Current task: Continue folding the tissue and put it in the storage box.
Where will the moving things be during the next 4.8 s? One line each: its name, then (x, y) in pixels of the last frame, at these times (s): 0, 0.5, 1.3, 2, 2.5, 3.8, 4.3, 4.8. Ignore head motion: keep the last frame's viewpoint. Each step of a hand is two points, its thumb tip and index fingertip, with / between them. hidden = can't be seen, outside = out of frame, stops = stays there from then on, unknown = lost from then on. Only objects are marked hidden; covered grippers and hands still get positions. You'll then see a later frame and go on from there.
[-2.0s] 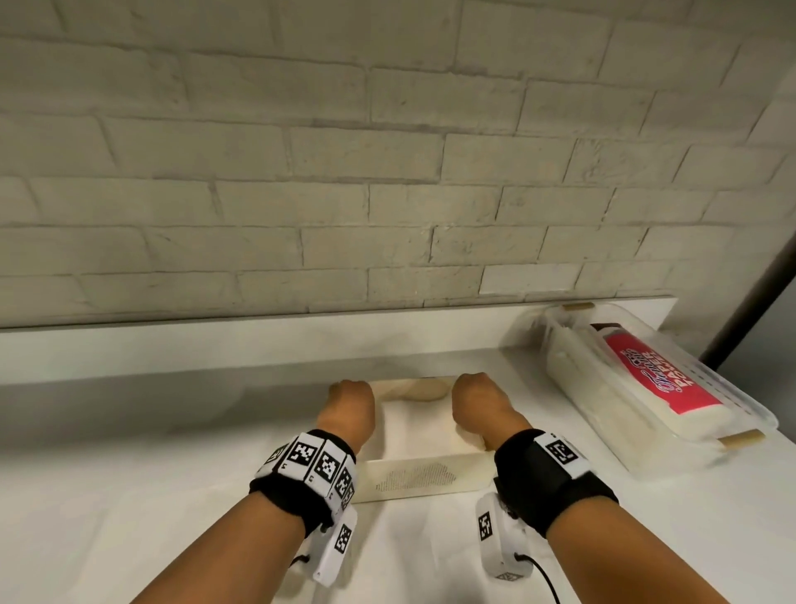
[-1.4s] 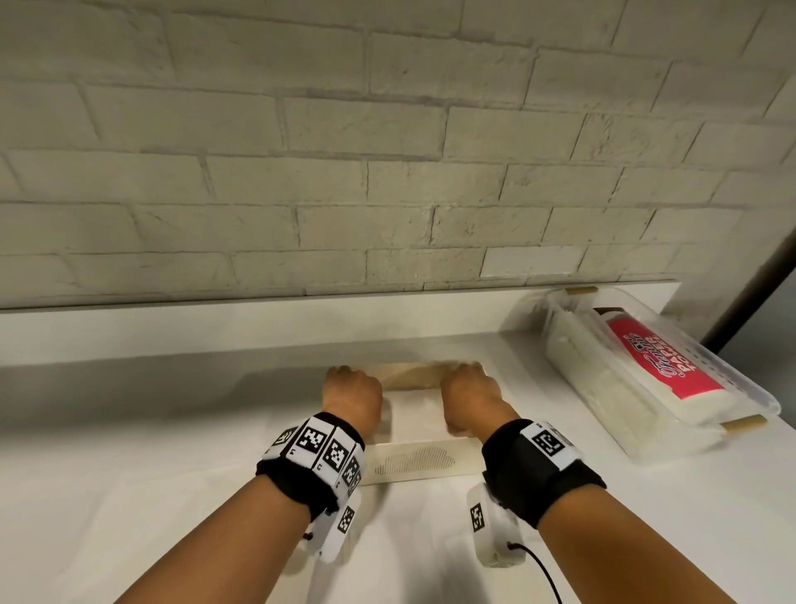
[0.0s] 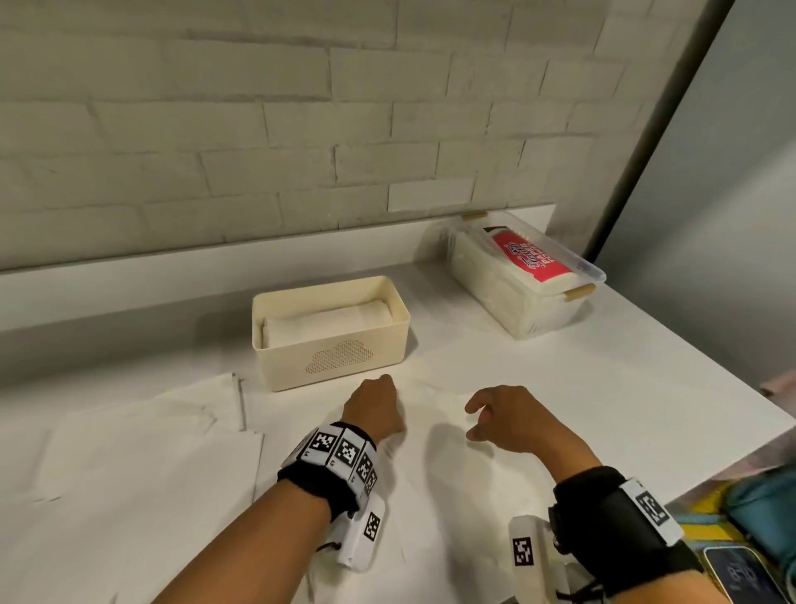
white folded tissue: (450, 479) (440, 473) (430, 452) (438, 447) (442, 443) (438, 444) stops
left hand: (396, 418)/(387, 391) (396, 413)/(378, 408) (397, 402)/(385, 356) (397, 384)/(395, 367) (395, 383)/(398, 369) (410, 375)/(402, 358) (396, 364)/(400, 352) (395, 359)/(402, 351)
right hand: (466, 430)/(465, 410) (438, 419)/(439, 402) (436, 388)/(427, 355) (447, 378)/(443, 362) (448, 375)/(444, 360) (415, 383)/(415, 372) (407, 377)/(402, 362) (404, 381)/(402, 371)

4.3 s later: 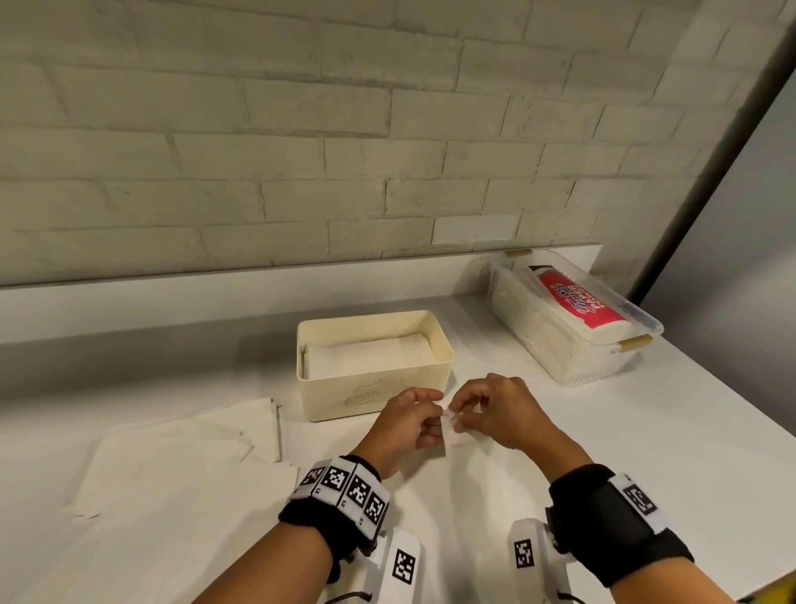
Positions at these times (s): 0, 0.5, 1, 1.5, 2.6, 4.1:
white folded tissue: (483, 501) (481, 499) (484, 505) (492, 493) (483, 475) (504, 387)
left hand: (440, 406)/(445, 394) (439, 401)/(446, 393) (451, 416)/(456, 417) (451, 399)/(454, 398) (449, 399)/(456, 404) (493, 396)/(481, 379)
right hand: (452, 423)/(447, 406) (449, 426)/(447, 416) (454, 430)/(455, 428) (470, 411)/(463, 402) (450, 421)/(449, 400) (488, 316)/(503, 311)

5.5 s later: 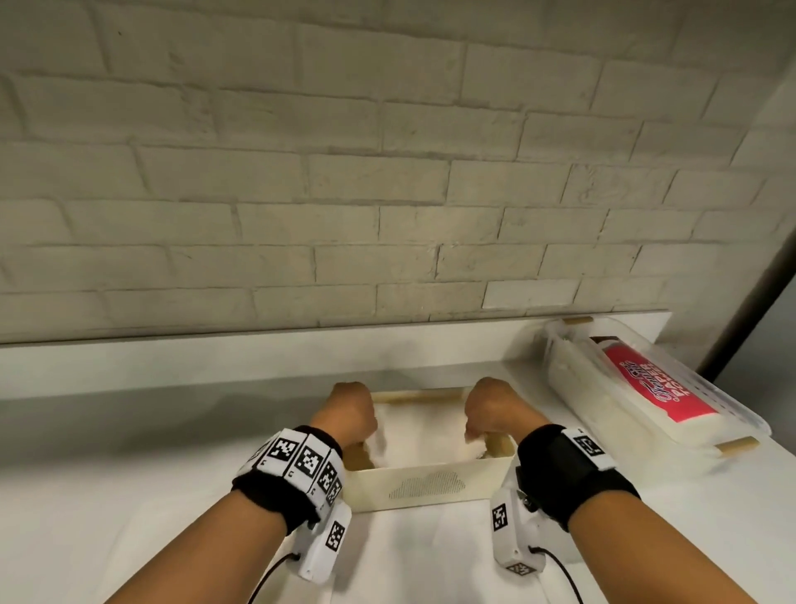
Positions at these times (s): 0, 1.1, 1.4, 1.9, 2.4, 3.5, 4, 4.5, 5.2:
white folded tissue: (423, 436) (429, 440) (439, 463) stops
left hand: (362, 417)/(361, 430) (382, 428)/(374, 428) (411, 418)/(412, 404) (546, 567)/(536, 550) (561, 581)/(548, 560) outside (566, 595)/(549, 559) (587, 571)/(583, 568) (609, 538)/(601, 565)
right hand: (465, 438)/(475, 436) (478, 448)/(475, 418) (496, 423)/(493, 397) (631, 597)/(627, 560) outside outside/(612, 594) outside outside outside/(643, 590)

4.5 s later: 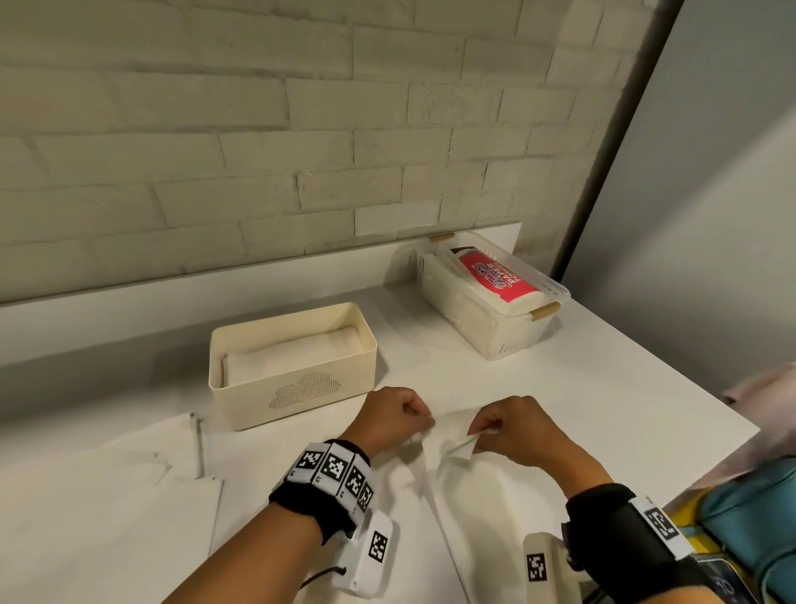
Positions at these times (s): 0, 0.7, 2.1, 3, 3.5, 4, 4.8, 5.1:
white folded tissue: (483, 511) (487, 514) (487, 506) (420, 365) (385, 361) (380, 364) (370, 364) (354, 354)
left hand: (433, 419)/(429, 418) (444, 390)/(439, 410) (455, 429)/(451, 422) (393, 336)/(408, 330) (365, 323)/(339, 275) (366, 325)/(379, 306) (359, 324)/(368, 294) (311, 276)/(344, 281)
right hand: (471, 449)/(468, 438) (484, 424)/(468, 419) (463, 428)/(457, 417) (426, 319)/(418, 308) (380, 308)/(375, 295) (364, 305)/(369, 299) (347, 296)/(355, 293) (336, 282)/(343, 278)

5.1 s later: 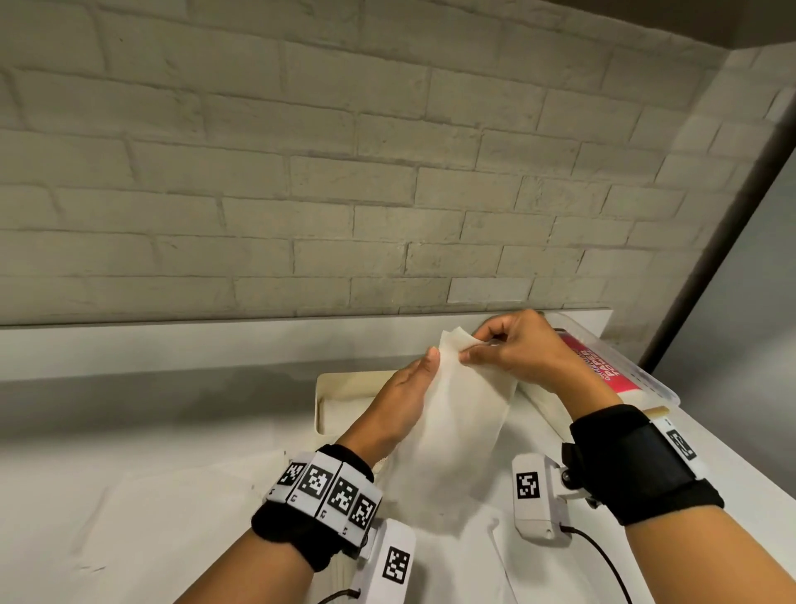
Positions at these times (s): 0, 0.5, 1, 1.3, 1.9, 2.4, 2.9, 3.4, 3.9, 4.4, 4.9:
white folded tissue: (451, 426) (406, 383) (384, 402) (389, 415) (391, 414) (379, 412) stops
white folded tissue: (553, 567) (553, 567) (553, 567) (553, 567) (553, 567) (553, 567) (553, 567) outside outside outside outside
left hand: (439, 349)/(464, 357) (393, 379)/(384, 369) (331, 385)/(320, 361) (338, 394)/(341, 392) (359, 410)/(343, 407) (446, 406)/(436, 385) (514, 540)/(497, 512) (531, 540)/(524, 523) (537, 545)/(528, 492) (537, 530)/(533, 492) (563, 495)/(567, 476)
right hand: (457, 357)/(466, 355) (425, 328)/(435, 325) (440, 383)/(432, 374) (430, 398)/(432, 397) (424, 414)/(425, 418) (513, 418)/(511, 390) outside/(587, 570) (579, 579)/(578, 529) (565, 534)/(563, 495) (566, 531)/(574, 530) (567, 498)/(577, 498)

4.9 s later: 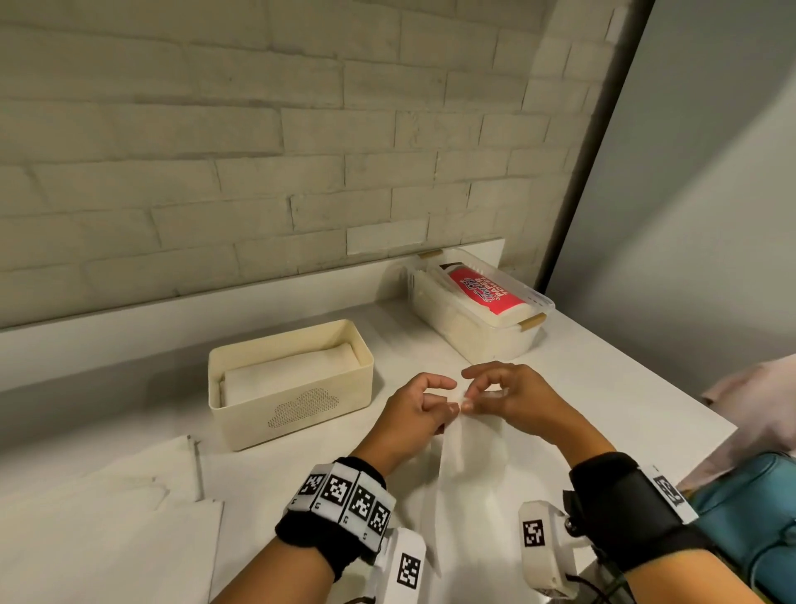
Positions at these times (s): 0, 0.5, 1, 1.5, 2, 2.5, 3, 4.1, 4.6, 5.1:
white folded tissue: (470, 479) (459, 417) (470, 375) (466, 408) (473, 405) (449, 455) (450, 474) (407, 448) (401, 419) (390, 418)
white tissue sheet: (425, 537) (425, 537) (425, 537) (365, 504) (375, 502) (357, 455) (350, 491) (271, 470) (274, 444) (261, 434)
left hand: (455, 404)/(456, 388) (461, 400)/(448, 371) (367, 442)/(338, 424) (345, 447)/(336, 425) (397, 444)/(394, 444) (418, 400)/(412, 390) (354, 442)/(342, 411) (379, 382)/(360, 373) (377, 380)/(369, 360) (368, 371)/(366, 348)
right hand: (457, 406)/(464, 404) (451, 357)/(449, 328) (468, 324)/(459, 320) (460, 352)/(454, 349) (470, 355)/(463, 349) (435, 400)/(433, 388) (435, 411)/(434, 403) (395, 407)/(392, 392) (384, 373)/(383, 337) (373, 369)/(369, 340)

